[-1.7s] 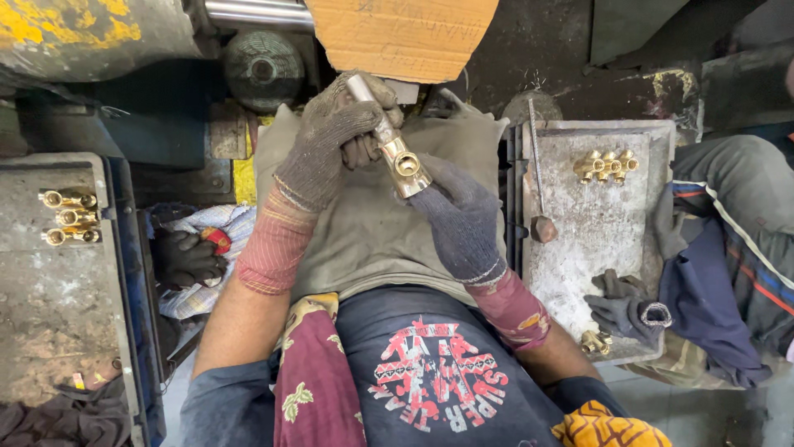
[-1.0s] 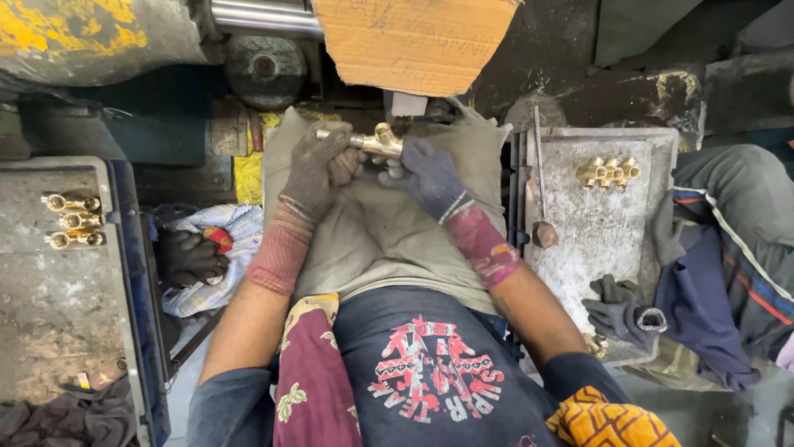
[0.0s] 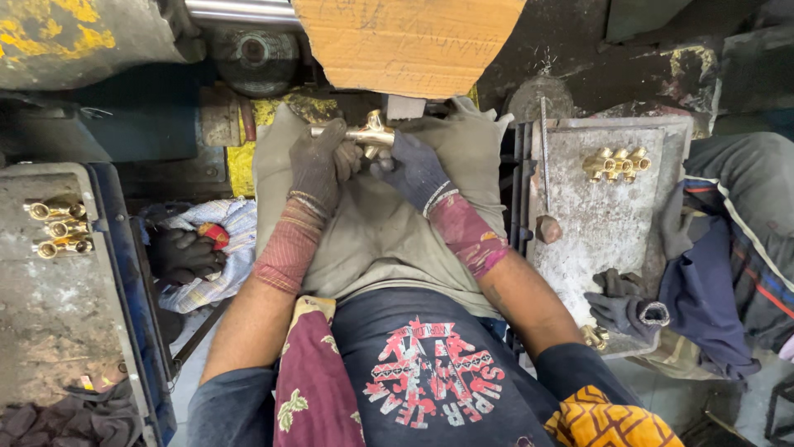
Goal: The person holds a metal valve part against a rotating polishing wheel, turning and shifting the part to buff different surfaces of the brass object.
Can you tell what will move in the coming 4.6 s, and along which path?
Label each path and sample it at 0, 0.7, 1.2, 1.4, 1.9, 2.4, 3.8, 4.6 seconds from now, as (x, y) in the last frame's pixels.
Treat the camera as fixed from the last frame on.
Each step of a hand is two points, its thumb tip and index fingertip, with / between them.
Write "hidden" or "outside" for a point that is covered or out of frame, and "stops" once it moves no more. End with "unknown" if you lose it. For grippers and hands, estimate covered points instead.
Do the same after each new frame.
brass valve on a steel stem: (363, 135) (375, 178) (404, 186) (408, 187) (417, 192) (426, 198) (429, 213) (437, 238)
left hand: (340, 122)/(347, 135) (336, 147)/(348, 144) (377, 134)/(400, 136) (384, 134)/(406, 133) (393, 148)/(418, 135) (419, 165)/(434, 145) (424, 173)/(438, 166) (455, 197)/(451, 201)
right hand: (394, 138)/(385, 138) (412, 200)/(395, 184) (416, 226)/(418, 196) (420, 230)/(427, 197) (425, 234)/(445, 193) (436, 240)/(440, 195) (439, 265)/(447, 196) (430, 274)/(438, 190)

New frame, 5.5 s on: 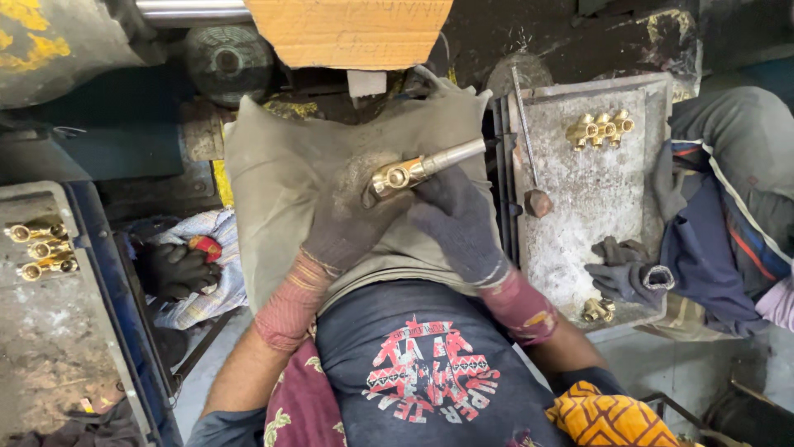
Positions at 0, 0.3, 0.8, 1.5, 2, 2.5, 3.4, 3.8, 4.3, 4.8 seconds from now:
long ribbed metal rod: (525, 128) (525, 128) (523, 125) (576, 107) (558, 168) (498, 219) (481, 225) stops
left hand: (409, 199)/(392, 159) (404, 202)/(397, 167) (395, 193)/(399, 169) (395, 188)/(398, 162) (397, 189)/(399, 164) (401, 194)/(400, 164) (405, 195)/(401, 174) (404, 194)/(401, 170) stops
right hand: (423, 200)/(431, 155) (529, 162)/(548, 139) (534, 168)/(548, 154) (568, 151)/(558, 151) (482, 188)/(480, 180) (436, 189)/(435, 181) (430, 193)/(433, 182) (427, 194)/(431, 183) (429, 192)/(432, 183) (431, 189)/(433, 180)

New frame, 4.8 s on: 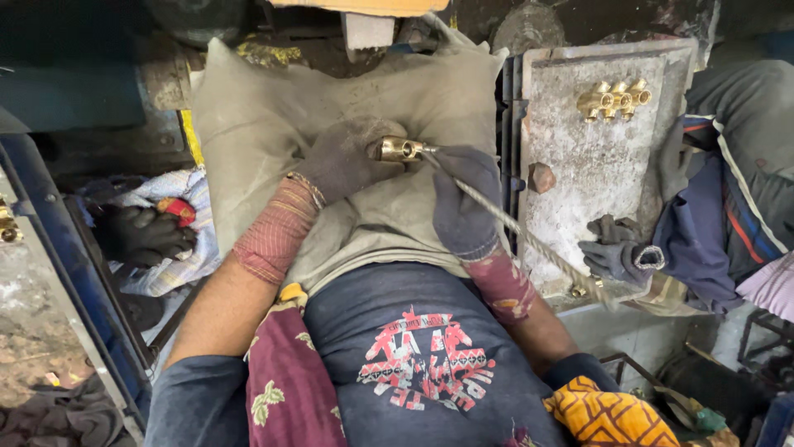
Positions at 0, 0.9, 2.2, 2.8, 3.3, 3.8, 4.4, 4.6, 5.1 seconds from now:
long ribbed metal rod: (515, 227) (511, 218) (520, 238) (512, 224) (518, 230) (519, 233) (505, 233) (521, 246) (518, 244)

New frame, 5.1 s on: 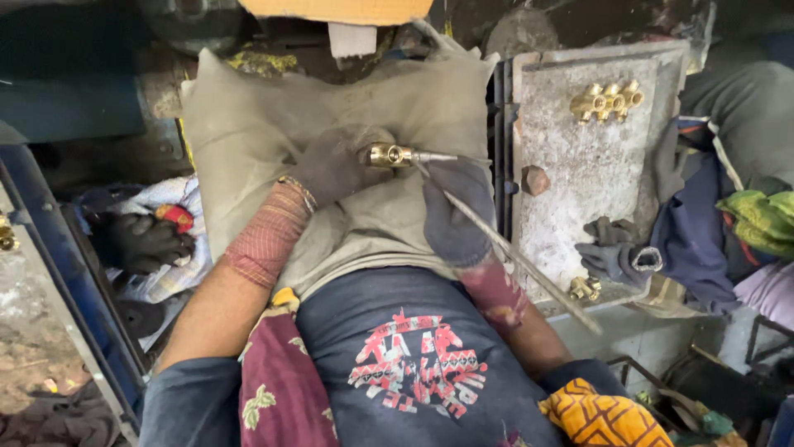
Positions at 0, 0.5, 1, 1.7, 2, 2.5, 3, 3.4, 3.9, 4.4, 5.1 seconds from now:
long ribbed metal rod: (507, 246) (506, 244) (502, 242) (510, 253) (492, 234) (492, 227) (484, 232) (503, 258) (504, 261) (507, 260) (505, 251)

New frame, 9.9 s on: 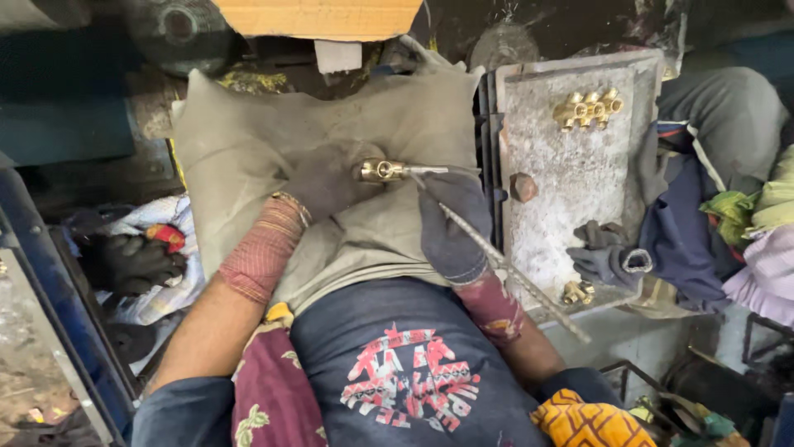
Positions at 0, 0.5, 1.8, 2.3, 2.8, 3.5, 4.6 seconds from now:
brass valve on a steel stem: (392, 170) (392, 162) (341, 188) (334, 194) (335, 193) (345, 171) (329, 95)
long ribbed metal rod: (499, 257) (552, 111) (514, 94) stops
brown lump of polishing compound: (524, 187) hidden (418, 123) (319, 94) (333, 108) hidden (515, 206)
left hand: (380, 181)/(376, 161) (383, 184)/(385, 155) (334, 209)/(328, 181) (330, 218)/(323, 184) (330, 215)/(326, 184) (337, 204)/(321, 160) (292, 83)/(306, 100)
right hand: (424, 187)/(430, 179) (540, 133)/(545, 131) (407, 139)/(418, 102) (310, 101)/(319, 108) (316, 118)/(344, 80) (523, 190)/(530, 188) (379, 83)/(367, 78)

